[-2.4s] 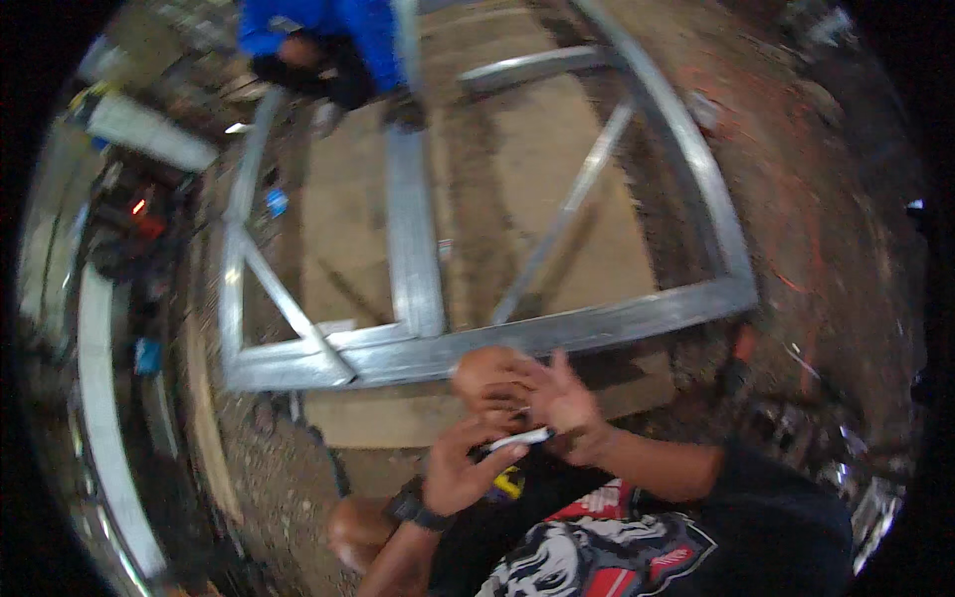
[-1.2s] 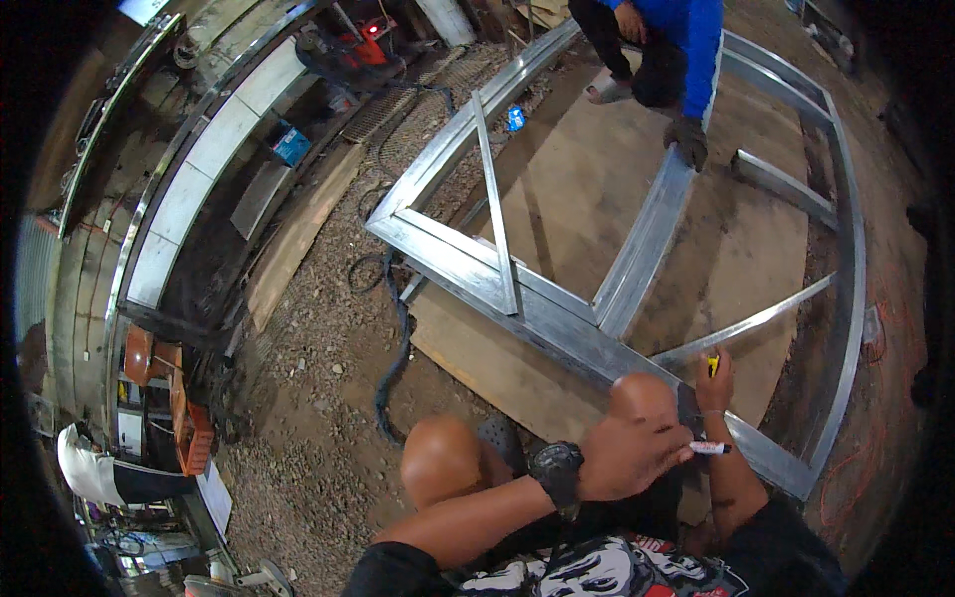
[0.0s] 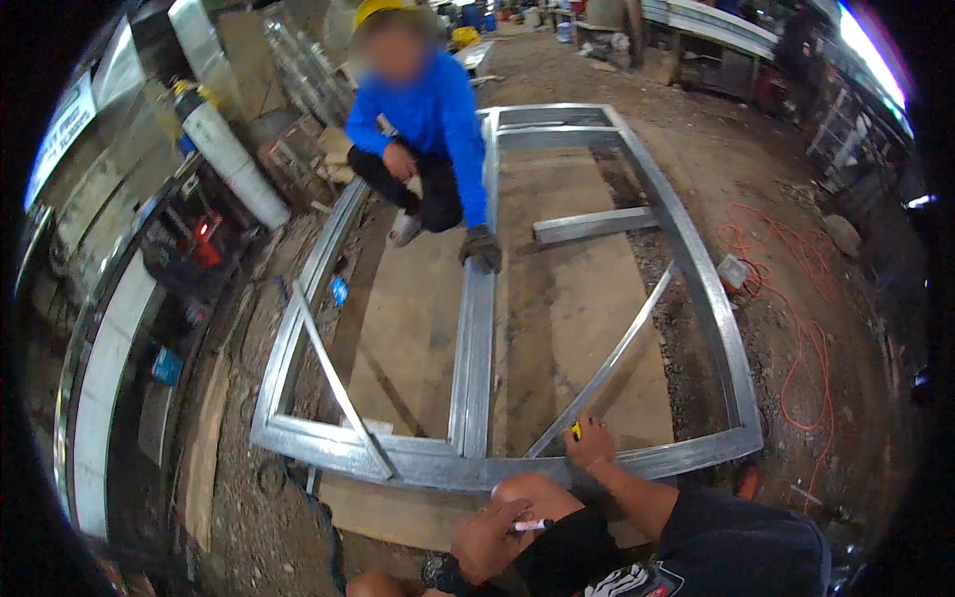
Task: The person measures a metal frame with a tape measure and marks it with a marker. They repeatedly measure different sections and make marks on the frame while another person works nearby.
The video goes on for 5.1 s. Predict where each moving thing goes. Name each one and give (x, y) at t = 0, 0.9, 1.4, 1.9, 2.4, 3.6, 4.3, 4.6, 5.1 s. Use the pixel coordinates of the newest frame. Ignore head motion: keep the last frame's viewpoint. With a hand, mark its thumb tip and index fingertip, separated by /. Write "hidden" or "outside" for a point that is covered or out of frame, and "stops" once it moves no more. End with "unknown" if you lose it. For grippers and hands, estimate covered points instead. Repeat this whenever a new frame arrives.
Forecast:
purple and yellow tape measure: (576, 431) (575, 432) (576, 434) (573, 441) (569, 446) (874, 519) hidden (887, 477) hidden
white marker pen: (528, 525) (520, 519) (494, 476) (484, 493) (475, 467) hidden (455, 437) (583, 291) (826, 172)
left hand: (531, 529)/(526, 505) (507, 523)/(521, 501) (477, 476)/(485, 462) (474, 495)/(481, 476) (471, 471)/(476, 455) outside (474, 455)/(469, 464) (611, 300)/(601, 320) (834, 171)/(827, 181)
right hand: (567, 431)/(580, 419) (565, 434)/(578, 422) (566, 440)/(579, 425) (565, 445)/(577, 426) (556, 450)/(576, 430) (849, 538)/(839, 518) unknown

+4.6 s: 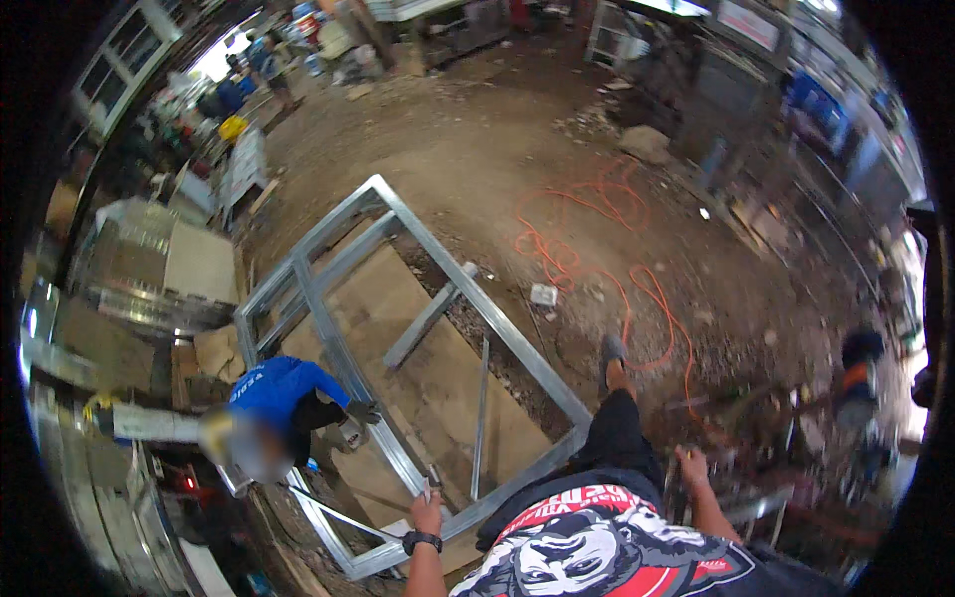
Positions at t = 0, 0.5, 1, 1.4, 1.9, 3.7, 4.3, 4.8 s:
purple and yellow tape measure: (688, 454) (743, 277) (567, 148) (490, 126) (462, 113) (400, 220) (397, 215) (397, 213)
white marker pen: (427, 490) (554, 285) (529, 198) (484, 127) (454, 111) (404, 229) (385, 210) (386, 209)
left hand: (438, 489)/(441, 490) (560, 286)/(557, 289) (542, 195)/(540, 199) (496, 117)/(488, 132) (456, 96)/(464, 114) (407, 224)/(405, 232) (387, 208)/(382, 211) (388, 210)/(386, 210)
right hand: (678, 447)/(683, 451) (727, 273)/(729, 280) (554, 141)/(552, 147) (487, 119)/(486, 125) (462, 112)/(467, 117) (378, 192)/(377, 193) (375, 192)/(373, 193) (371, 190)/(367, 192)

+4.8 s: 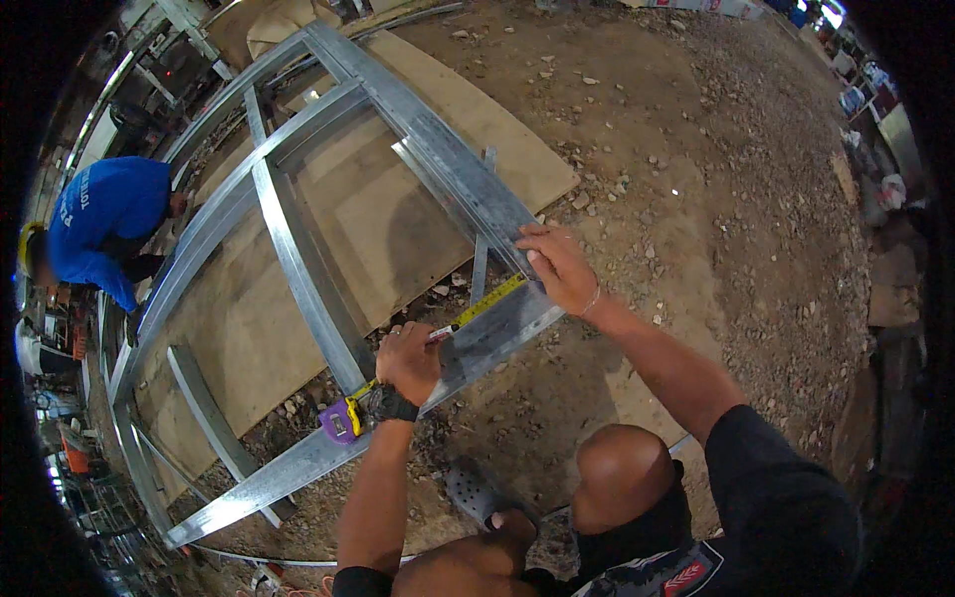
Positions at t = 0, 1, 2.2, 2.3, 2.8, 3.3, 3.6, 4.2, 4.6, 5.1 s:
purple and yellow tape measure: (342, 421) (339, 424) (327, 418) (314, 424) (311, 432) (320, 431) (318, 427) stops
white marker pen: (442, 333) (547, 234) (535, 261) (536, 260) (531, 263) (529, 265) (528, 266) (540, 260) (535, 261) (582, 272)
left hand: (433, 345)/(430, 336) (433, 337)/(431, 326) (346, 421)/(329, 399) (337, 420)/(323, 405) (360, 397)/(350, 389) (421, 356)/(411, 343) stops
right hand: (526, 266)/(515, 251) (570, 207)/(553, 223) (525, 282)/(529, 273) (527, 280)/(531, 271) (522, 283)/(528, 275) (520, 283)/(521, 273) (520, 285)/(521, 273) (524, 282)/(521, 271) (524, 275)/(518, 266) (558, 241)/(551, 254)

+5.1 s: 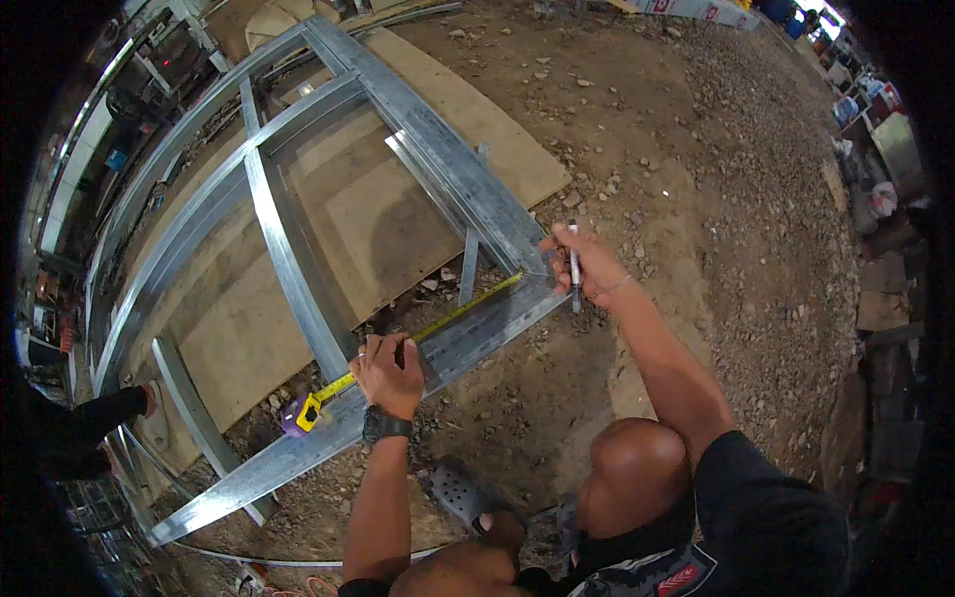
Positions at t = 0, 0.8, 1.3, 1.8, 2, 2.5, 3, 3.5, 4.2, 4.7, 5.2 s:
white marker pen: (575, 266) (533, 268) (534, 263) (528, 265) (539, 260) (578, 257) (577, 258) (580, 249) (578, 251) (581, 247) (566, 236)
right hand: (552, 234)/(544, 247) (518, 275)/(516, 261) (521, 274)/(522, 260) (518, 272)/(516, 258) (521, 269)/(520, 259) (575, 212)/(554, 234) (572, 213)/(552, 235) (562, 232)/(559, 245) (561, 230)/(558, 244) (565, 223)/(558, 239) (563, 232)/(547, 227)

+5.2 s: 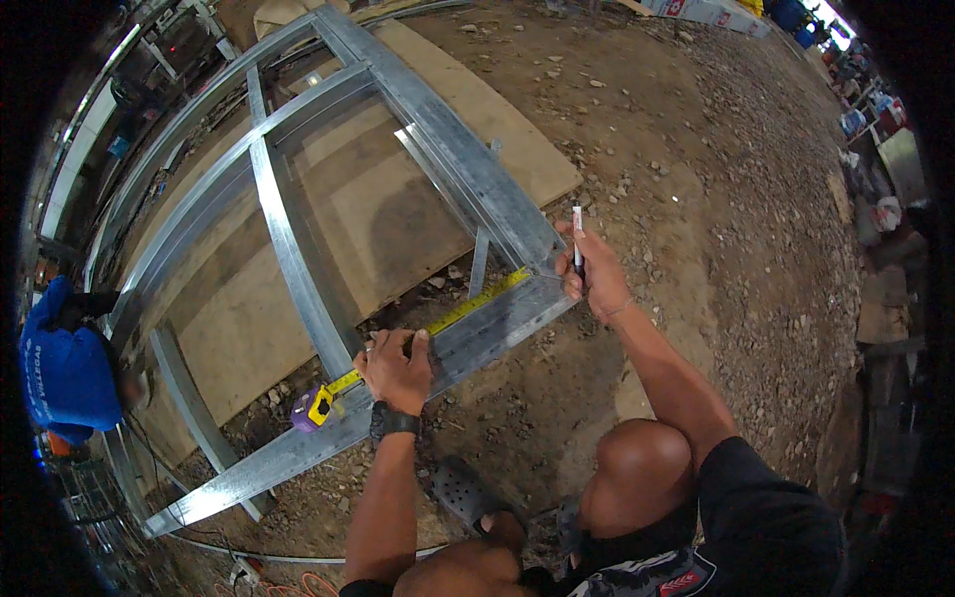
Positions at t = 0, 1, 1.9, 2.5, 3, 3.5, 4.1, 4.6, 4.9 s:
purple and yellow tape measure: (313, 407) (312, 409) (313, 408) (318, 406) (337, 412) (339, 410) (329, 407) (342, 391) (348, 389)
white marker pen: (577, 239) (573, 229) (503, 335) (456, 306) (457, 306) (456, 307) (454, 308) (455, 308) (462, 307)
left hand: (421, 336)/(411, 340) (421, 337)/(412, 341) (424, 335)/(415, 340) (427, 336)/(417, 336) (440, 392)/(414, 368) (444, 384)/(410, 360) (377, 397)/(364, 378) (362, 382)/(357, 379) (365, 388)/(360, 378)
right hand: (575, 235)/(558, 229) (561, 238)/(555, 238) (514, 344)/(493, 307) (462, 316)/(462, 304) (466, 315)/(471, 307) (461, 315)/(467, 307) (462, 318)/(466, 309) stops

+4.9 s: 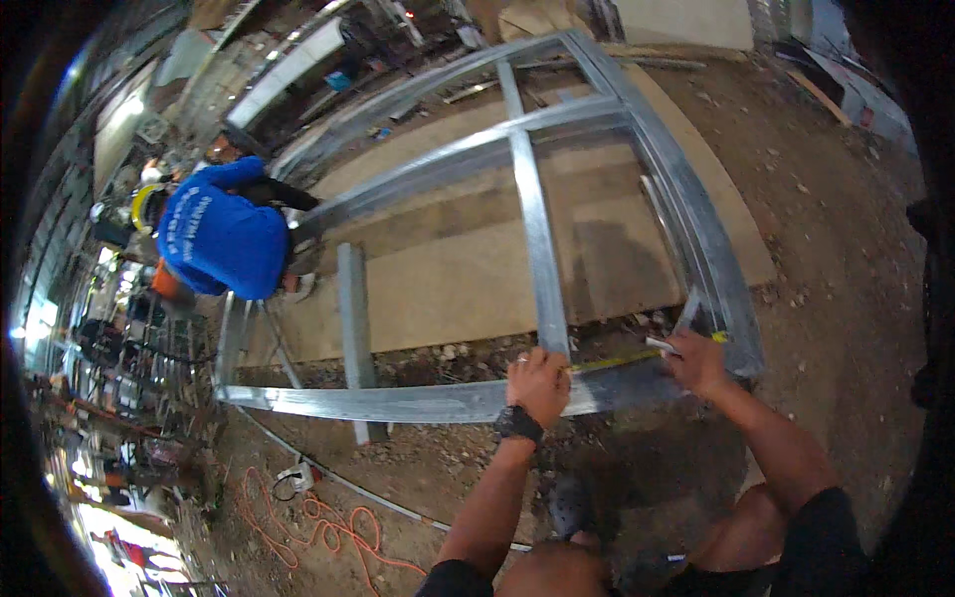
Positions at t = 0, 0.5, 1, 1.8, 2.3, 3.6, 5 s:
purple and yellow tape measure: (543, 373) (529, 386) (527, 389) stops
white marker pen: (662, 346) (654, 348) (713, 344) (779, 315) (768, 304) (762, 312) (761, 316)
left hand: (560, 379)/(562, 368) (620, 361)/(616, 348) (615, 358)/(615, 354) (618, 354)/(616, 354) stops
right hand: (663, 359)/(667, 350) (660, 357)/(660, 344) (706, 352)/(706, 332) (771, 319)/(761, 313) (761, 313)/(755, 307) (753, 319)/(751, 330) (751, 324)/(751, 333)

